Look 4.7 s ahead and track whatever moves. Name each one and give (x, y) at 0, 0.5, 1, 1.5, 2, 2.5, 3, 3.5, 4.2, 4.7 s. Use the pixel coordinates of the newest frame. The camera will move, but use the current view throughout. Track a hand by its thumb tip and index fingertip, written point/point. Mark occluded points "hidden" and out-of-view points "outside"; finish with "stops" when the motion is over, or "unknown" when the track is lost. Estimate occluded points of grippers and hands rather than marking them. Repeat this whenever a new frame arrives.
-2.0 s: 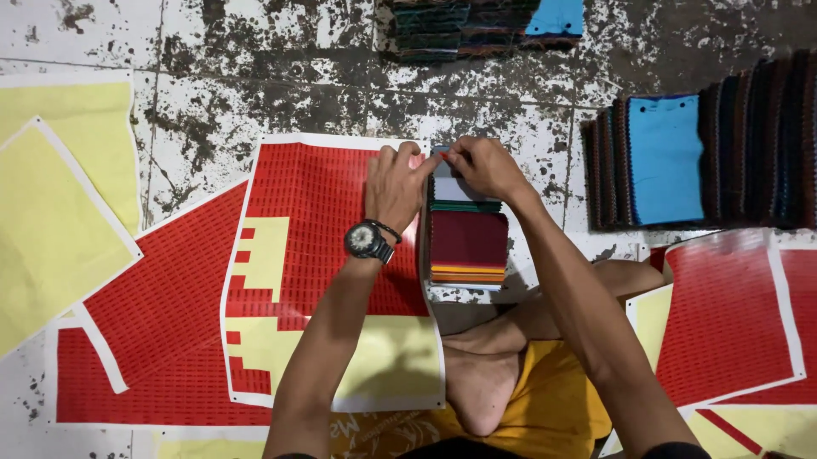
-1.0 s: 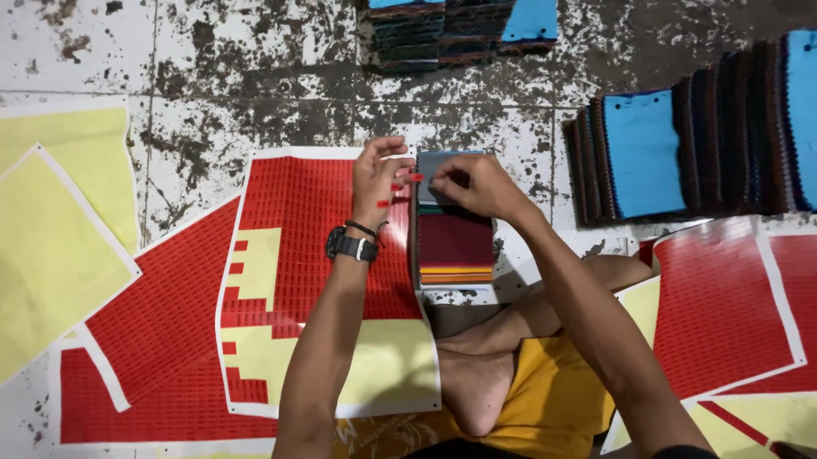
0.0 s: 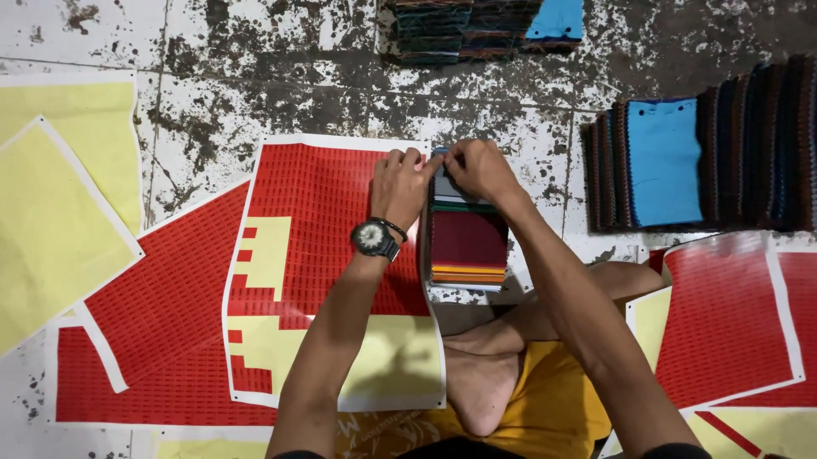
small red sticker: hidden hidden (438, 175) (442, 154) hidden hidden hidden hidden hidden hidden
small red sticker: hidden hidden (421, 193) hidden hidden hidden (436, 183) (440, 163) hidden hidden
left hand: (422, 169)/(438, 158) (414, 171)/(427, 152) (445, 137)/(447, 131) (411, 151)/(416, 142) (423, 167)/(437, 160) (412, 156)/(421, 143) (424, 124)/(430, 121) (400, 145)/(404, 136) (426, 166)/(438, 160) (415, 166)/(428, 147)
right hand: (451, 167)/(451, 166) (463, 154)/(464, 158) (453, 176)/(447, 173) (451, 158)/(448, 160) (452, 168)/(457, 162) (468, 162)/(471, 161) (447, 185)/(441, 184) (456, 169)/(448, 170) (457, 163)/(463, 151) (465, 155)/(470, 155)

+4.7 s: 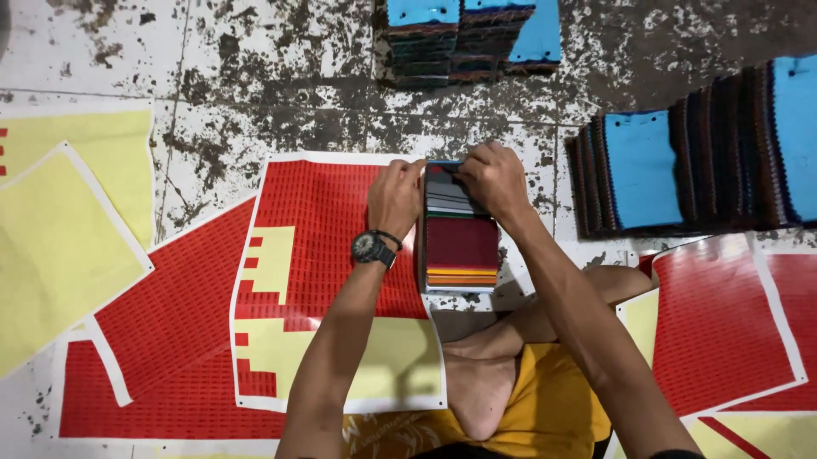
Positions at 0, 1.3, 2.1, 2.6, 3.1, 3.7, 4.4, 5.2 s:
left hand: (411, 179)/(423, 162) (427, 200)/(444, 197) (300, 346)/(275, 327) (312, 348)/(294, 335) (306, 344)/(304, 345) (314, 343)/(280, 324) (301, 346)/(245, 332) (296, 346)/(233, 344)
right hand: (458, 169)/(463, 169) (449, 221)/(455, 210) (316, 334)/(321, 308) (323, 343)/(316, 332) (333, 351)/(316, 334) (322, 319)/(315, 336) (306, 345)/(299, 327) (301, 349)/(289, 329)

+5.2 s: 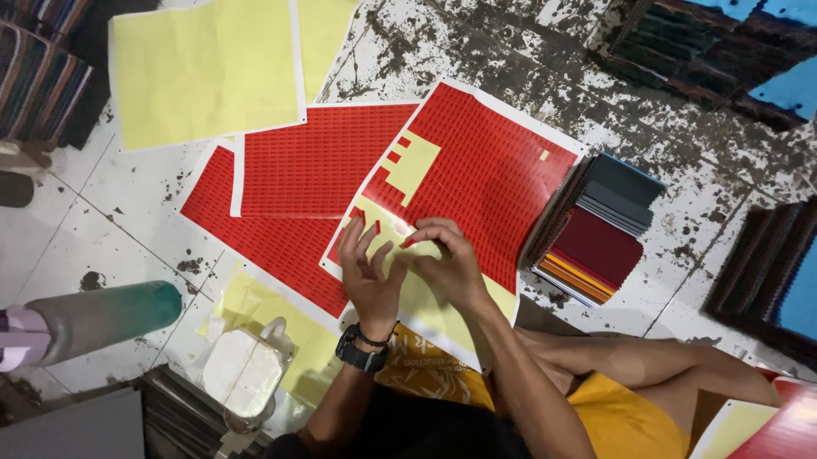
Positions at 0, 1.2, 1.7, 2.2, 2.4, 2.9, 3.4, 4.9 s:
small red sticker: hidden hidden hidden (489, 212) (640, 205) (760, 229) (650, 180) hidden
left hand: (405, 255)/(359, 222) (345, 242)/(327, 214) (345, 245)/(332, 216) (440, 202)/(451, 177) (607, 198)/(631, 201) (736, 204)/(759, 224) (606, 171)/(621, 174) (612, 180)/(662, 156)
right hand: (408, 260)/(408, 237) (405, 249)/(413, 231) (404, 244)/(410, 239) (479, 262)/(493, 240) (646, 235)/(656, 228) (767, 246)/(762, 238) (664, 189)/(658, 190) (667, 202)/(664, 192)

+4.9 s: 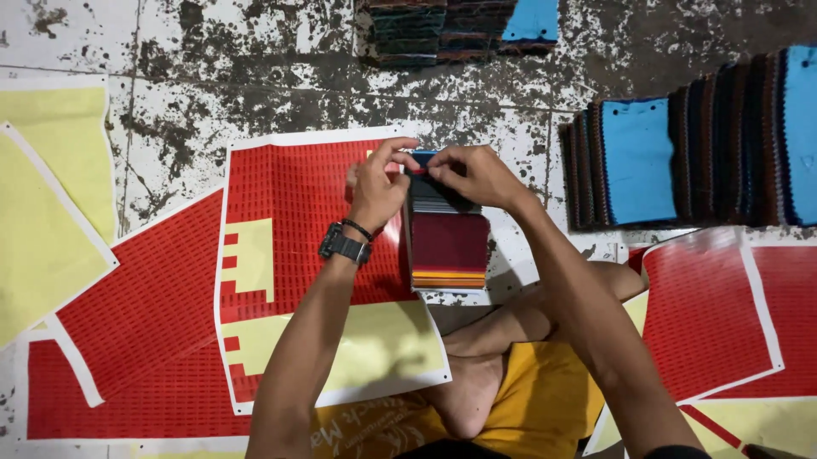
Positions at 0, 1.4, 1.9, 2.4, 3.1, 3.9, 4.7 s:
left hand: (398, 180)/(416, 145) (381, 174)/(395, 146) (403, 177)/(425, 148) (390, 181)/(405, 168) (401, 177)/(413, 161) (418, 155)/(427, 134) (410, 178)/(427, 168)
right hand: (437, 177)/(433, 171) (447, 157)/(452, 163) (436, 181)/(434, 175) (437, 168)/(435, 170) (450, 164)/(447, 156) (440, 183)/(438, 177) (434, 176)/(437, 174)

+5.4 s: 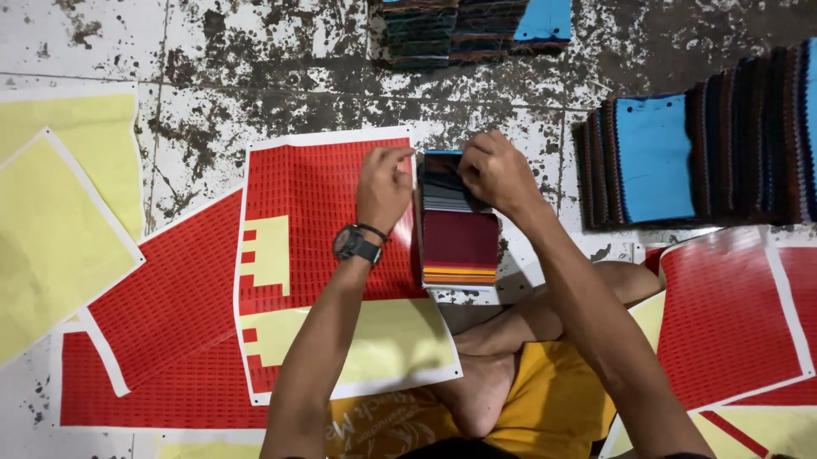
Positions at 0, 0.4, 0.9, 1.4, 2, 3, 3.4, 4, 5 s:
small red sticker: hidden hidden hidden hidden hidden (431, 181) (434, 163) hidden hidden
left hand: (399, 174)/(412, 154) (419, 142)/(428, 130) (395, 137)/(401, 130) (412, 174)/(422, 168) (412, 179)/(425, 162) (427, 131)/(437, 128) (394, 157)/(401, 150) (416, 173)/(431, 163) (428, 172)/(433, 182)
right hand: (466, 166)/(468, 167) (443, 185)/(436, 176) (448, 169)/(446, 175) (448, 169)/(449, 170) (462, 164)/(462, 160) (438, 188)/(437, 188) (444, 168)/(443, 169) (444, 170)/(446, 170) (462, 209)/(454, 175)

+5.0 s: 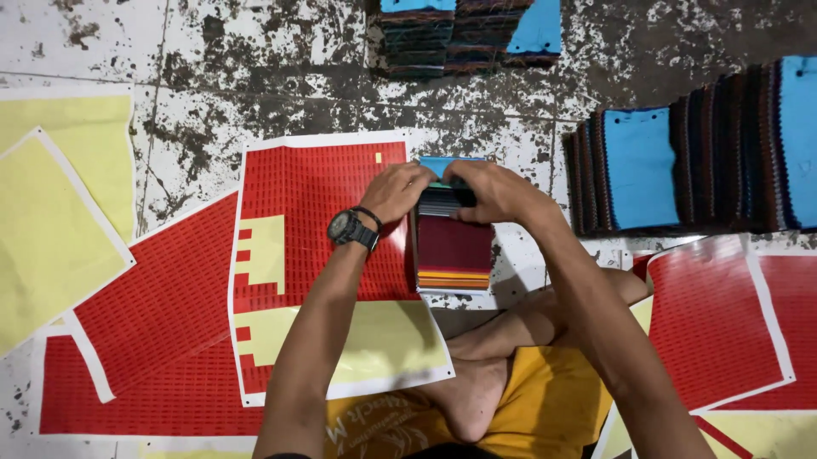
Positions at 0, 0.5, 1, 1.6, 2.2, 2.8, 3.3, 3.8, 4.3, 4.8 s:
multicolored fabric swatch book: (453, 226) (455, 228) (455, 225) (454, 224) (453, 232) (449, 234) (442, 214) (447, 208) (442, 208) (451, 209)
left hand: (426, 178)/(431, 188) (419, 190)/(427, 172) (436, 189)/(427, 174) (436, 185)/(429, 168) (435, 186)/(430, 171) (424, 227)/(431, 203) (399, 155)/(417, 134) (441, 164)/(416, 135) (430, 176)/(420, 140) (438, 166)/(423, 131)
right hand: (459, 215)/(452, 182) (461, 216)/(429, 164) (453, 193)/(441, 151) (486, 281)/(495, 271) (472, 287)/(469, 292) (474, 278)/(467, 285) (496, 185)/(466, 182) (465, 192)/(474, 165) (453, 197)/(454, 168) (454, 163)/(461, 158)

